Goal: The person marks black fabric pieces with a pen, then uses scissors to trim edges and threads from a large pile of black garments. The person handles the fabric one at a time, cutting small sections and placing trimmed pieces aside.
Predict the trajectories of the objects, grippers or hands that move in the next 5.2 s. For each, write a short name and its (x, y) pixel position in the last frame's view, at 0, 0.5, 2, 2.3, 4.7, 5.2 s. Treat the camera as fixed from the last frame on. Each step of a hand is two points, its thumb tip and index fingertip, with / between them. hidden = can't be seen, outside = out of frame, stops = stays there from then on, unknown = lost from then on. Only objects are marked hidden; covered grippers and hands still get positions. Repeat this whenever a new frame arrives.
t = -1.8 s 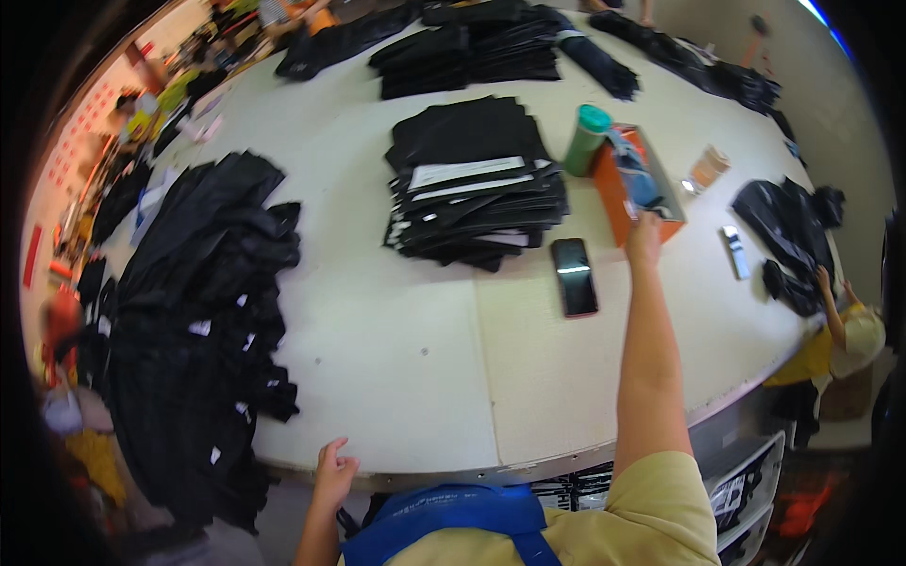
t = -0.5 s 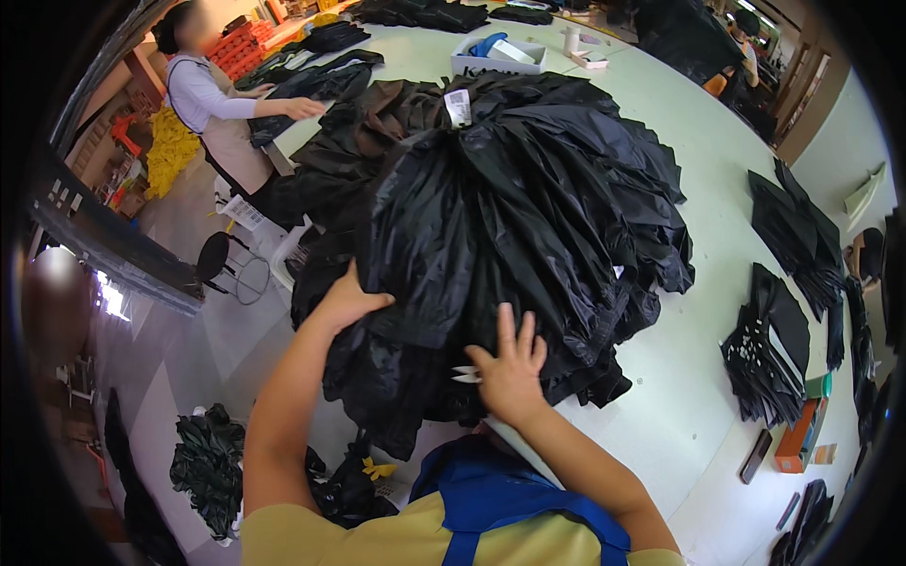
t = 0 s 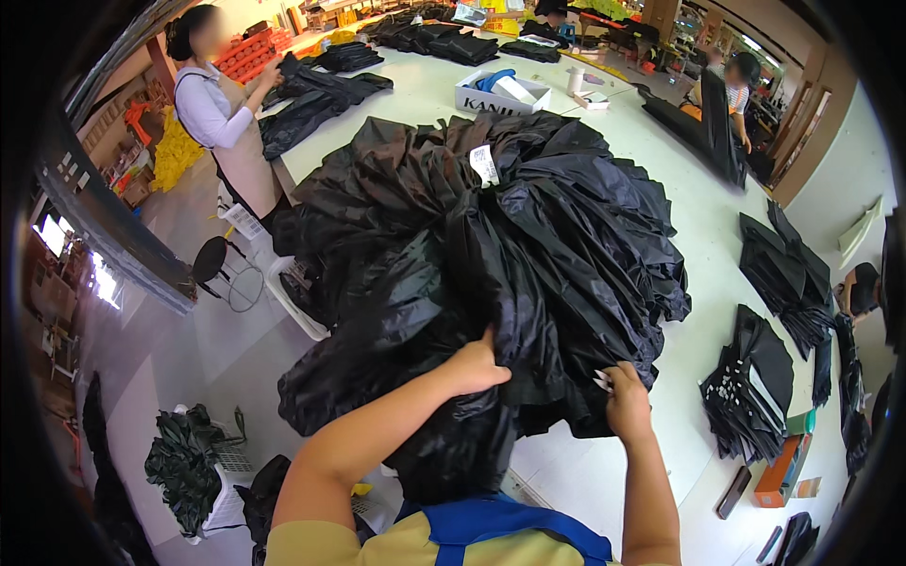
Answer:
tied bundle of black garments: (488, 269) (532, 284) (486, 295) (476, 298) (507, 303) (510, 306)
metal thread snips: (604, 382) (692, 337) (554, 430) (404, 407) hidden hidden
left hand: (507, 372)/(496, 325) (637, 322)/(596, 289) (422, 416)/(413, 381) (464, 463)/(480, 448) (440, 383)/(447, 353) (434, 384)/(442, 355)
right hand: (616, 389)/(606, 374) (701, 346)/(697, 333) (562, 428)/(544, 410) (428, 405)/(418, 380) unknown

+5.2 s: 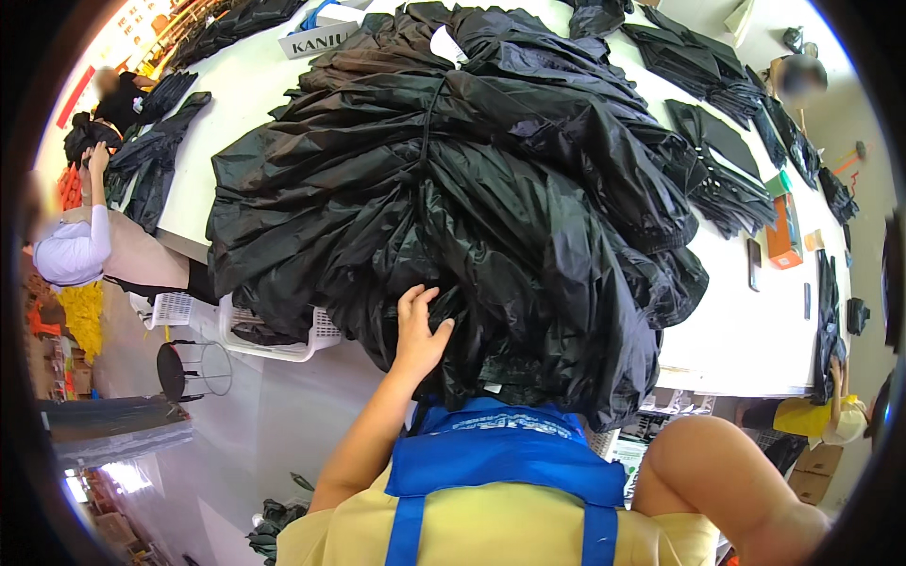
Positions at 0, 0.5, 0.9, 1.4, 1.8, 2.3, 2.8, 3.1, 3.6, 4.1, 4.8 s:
tied bundle of black garments: (460, 205) (460, 205) (462, 187) (465, 193) (454, 201) (440, 187) (434, 182) (419, 200) (433, 208) (425, 206) (446, 228)
metal thread snips: hidden hidden hidden hidden (490, 346) hidden hidden hidden hidden (563, 139) hidden
left hand: (448, 322)/(435, 290) (442, 292)/(430, 258) (439, 305)/(414, 291) (402, 223)/(399, 223) (340, 217)/(353, 224) (304, 217)/(317, 225) (300, 187)/(314, 197) (287, 181)/(301, 191) (286, 163)/(303, 175) (295, 153)/(308, 170) (425, 150)/(428, 146)

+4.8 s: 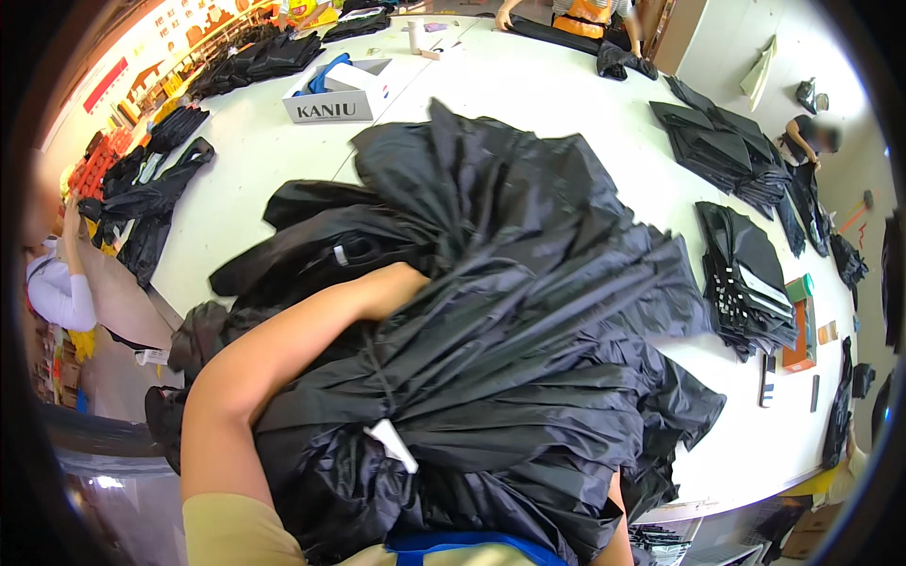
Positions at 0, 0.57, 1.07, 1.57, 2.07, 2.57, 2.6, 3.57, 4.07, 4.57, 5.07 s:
tied bundle of black garments: (446, 368) (408, 378) (397, 378) (364, 375) (412, 295) (423, 310) (426, 311) (465, 312) (454, 324) (494, 324) (494, 324)
metal thread snips: hidden hidden hidden hidden hidden hidden hidden hidden hidden (521, 511) (583, 493)
left hand: (425, 312)/(430, 298) (433, 298)/(436, 287) (260, 520)/(254, 513) (260, 466)/(261, 456) (267, 273)/(274, 270) (330, 498)/(321, 457) (334, 489)/(325, 452) (302, 427)/(288, 406) (439, 503)/(432, 467) (446, 482)/(454, 477) (520, 514)/(514, 502)
right hand: (599, 455)/(599, 442) (375, 190)/(352, 188) (512, 232)/(514, 232) (551, 261)/(552, 261) (523, 428)/(522, 396) (531, 412)/(525, 386) (532, 406)/(525, 381) (513, 285)/(501, 258) (593, 493)/(590, 477) (511, 503)/(522, 489) (547, 506)/(548, 482)

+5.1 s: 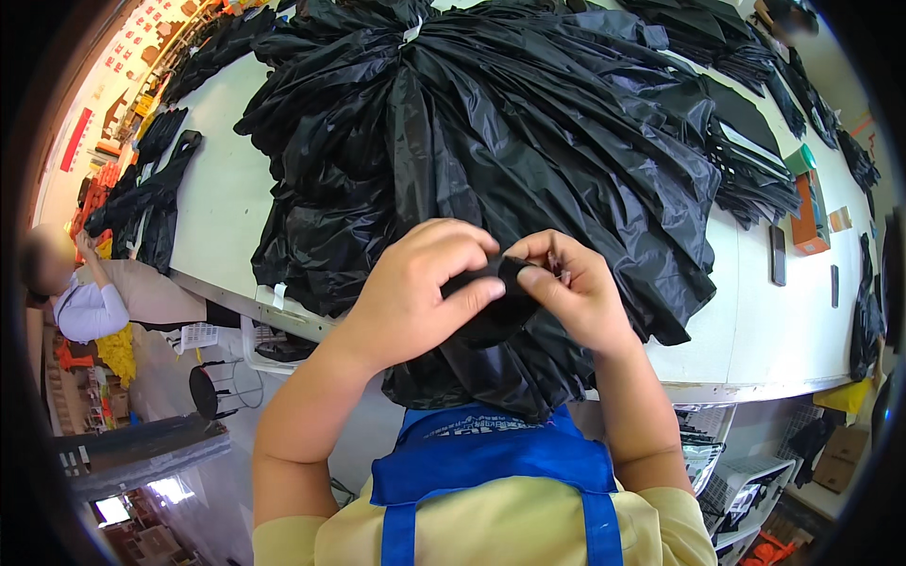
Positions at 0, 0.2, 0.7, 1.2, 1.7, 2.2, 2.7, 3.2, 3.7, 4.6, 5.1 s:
metal thread snips: (558, 272) (551, 277) (537, 282) (519, 285) (507, 286) (532, 292) (519, 291) (533, 284) (629, 325) (605, 364) (547, 358)
left hand: (484, 288)/(472, 267) (461, 270)/(443, 268) (455, 266)/(468, 252) (454, 263)/(464, 253) (455, 267)/(465, 250) (449, 268)/(458, 244) (454, 268)/(460, 262) (429, 266)/(438, 256) (257, 266)/(226, 246) (489, 358)/(503, 354) (459, 337)/(487, 342)
right hand: (519, 287)/(515, 259) (531, 292)/(537, 262) (529, 303)/(550, 267) (526, 302)/(536, 266) (514, 306)/(523, 270) (521, 313)/(542, 274) (529, 310)/(537, 276) (526, 299)/(547, 269) (617, 318)/(623, 309) (571, 358)/(575, 351) (532, 375)/(560, 351)

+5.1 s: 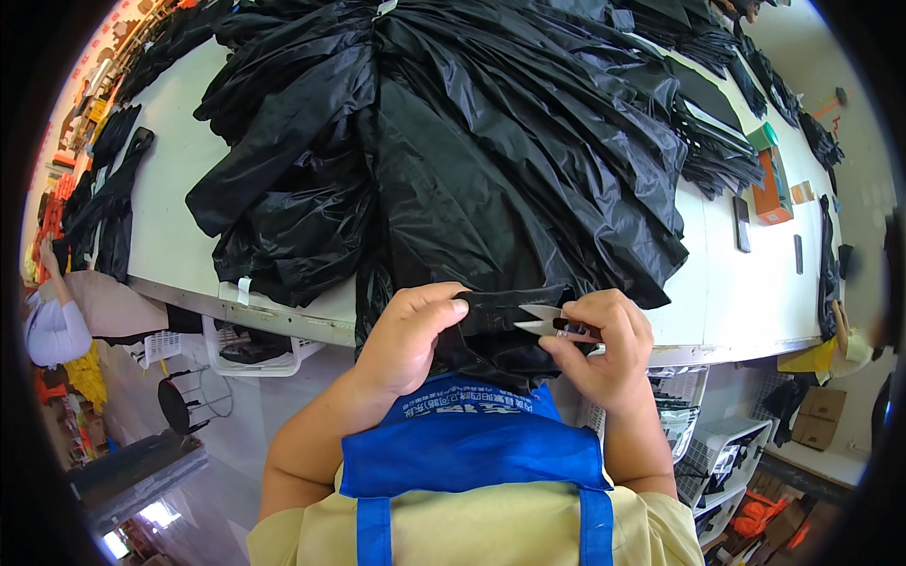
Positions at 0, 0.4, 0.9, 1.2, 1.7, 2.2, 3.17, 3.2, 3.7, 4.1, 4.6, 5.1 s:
metal thread snips: (555, 323) (532, 321) (544, 319) (525, 319) (594, 294) (535, 375) (549, 278) (532, 298) (562, 269) (570, 284) (526, 320) (565, 297)
left hand: (461, 309)/(489, 313) (465, 317)/(491, 322) (470, 317)/(493, 322) (473, 325)/(491, 330) (452, 305)/(465, 307) (384, 298)/(360, 259) (459, 328)/(460, 292) (458, 322)/(458, 294) (463, 303)/(462, 292) (456, 302)/(438, 302) (455, 313)/(472, 302) (440, 311)/(460, 296)
right hand: (539, 343)/(569, 314) (534, 338)/(554, 314) (537, 338)/(561, 309) (525, 337)/(544, 311) (578, 317)/(602, 274) (533, 376)/(525, 357) (492, 308)/(516, 249) (486, 321)/(516, 253) (528, 318)/(538, 280) (529, 310)/(538, 282) (526, 341)/(545, 308) (553, 317)/(572, 294)

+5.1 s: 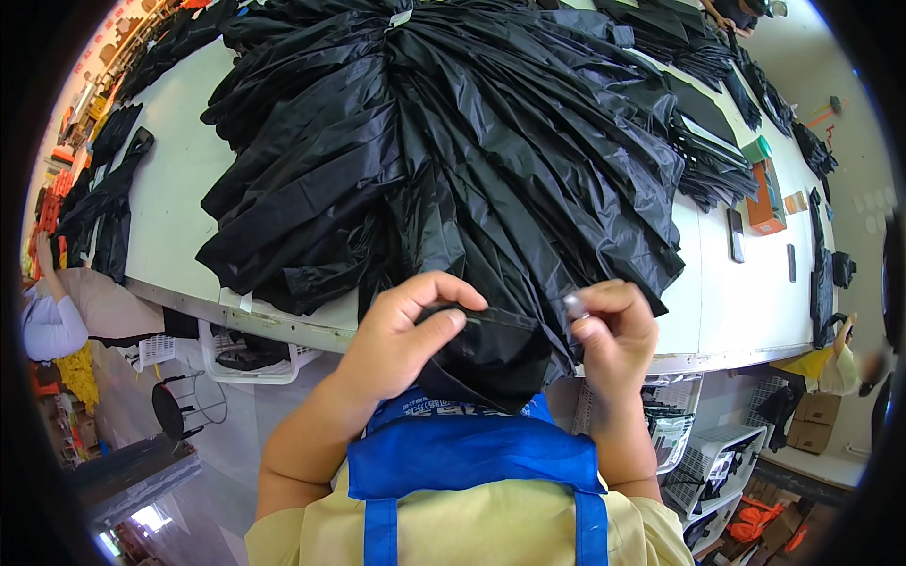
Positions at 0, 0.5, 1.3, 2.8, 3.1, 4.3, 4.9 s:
metal thread snips: (575, 307) (648, 297) (557, 360) (522, 360) (542, 358) (573, 335) (550, 301)
left hand: (457, 321)/(476, 306) (125, 280)/(133, 257) (497, 390)/(500, 361) (476, 331)/(486, 324) (484, 333)/(486, 328) (122, 292)/(133, 278) (499, 366)/(505, 346)
right hand: (563, 326)/(580, 304) (618, 302)/(612, 289) (548, 362)/(549, 353) (526, 348)/(517, 321) (521, 347)/(523, 339) (566, 338)/(562, 325) (540, 304)/(544, 300)

